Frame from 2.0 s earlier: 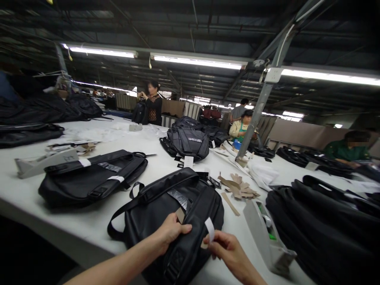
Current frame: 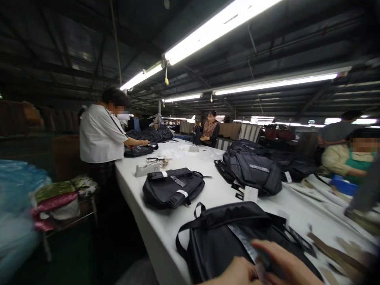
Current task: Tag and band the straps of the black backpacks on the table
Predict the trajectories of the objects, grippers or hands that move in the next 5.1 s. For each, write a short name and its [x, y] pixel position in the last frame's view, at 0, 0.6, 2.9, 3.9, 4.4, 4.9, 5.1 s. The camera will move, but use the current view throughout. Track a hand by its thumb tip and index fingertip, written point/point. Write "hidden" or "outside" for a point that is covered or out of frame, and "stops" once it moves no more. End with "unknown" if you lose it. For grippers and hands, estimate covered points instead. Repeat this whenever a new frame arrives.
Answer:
black backpack: [240, 244] [240, 248] hidden [239, 251] [240, 253] [241, 256] outside
white and brown paper band: [260, 269] [257, 270] hidden outside outside outside outside
right hand: [265, 268]/[248, 248] [268, 284]/[258, 278] unknown

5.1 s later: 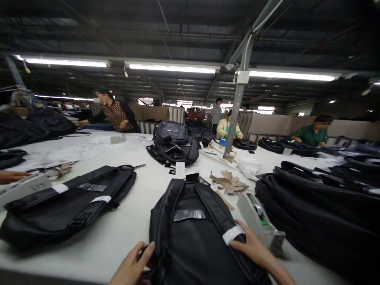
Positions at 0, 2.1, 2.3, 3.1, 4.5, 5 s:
black backpack: [196, 236] hidden hidden [219, 252] [185, 234] [201, 248]
white and brown paper band: [233, 234] [239, 223] stops

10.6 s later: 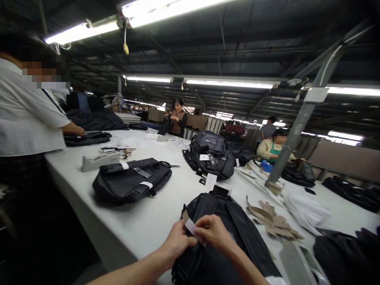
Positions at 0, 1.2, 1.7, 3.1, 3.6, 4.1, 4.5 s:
black backpack: [220, 241] [217, 240] [216, 239] hidden hidden [234, 251] [230, 260]
white and brown paper band: [192, 226] [195, 233] [198, 230] hidden hidden [216, 239] [209, 243]
left hand: [196, 244]/[198, 229] [193, 232]/[190, 231] [192, 234]/[193, 229] unknown
right hand: [196, 231]/[195, 234] [194, 225]/[198, 229] [202, 226]/[196, 234] outside outside outside [215, 248]/[215, 258]

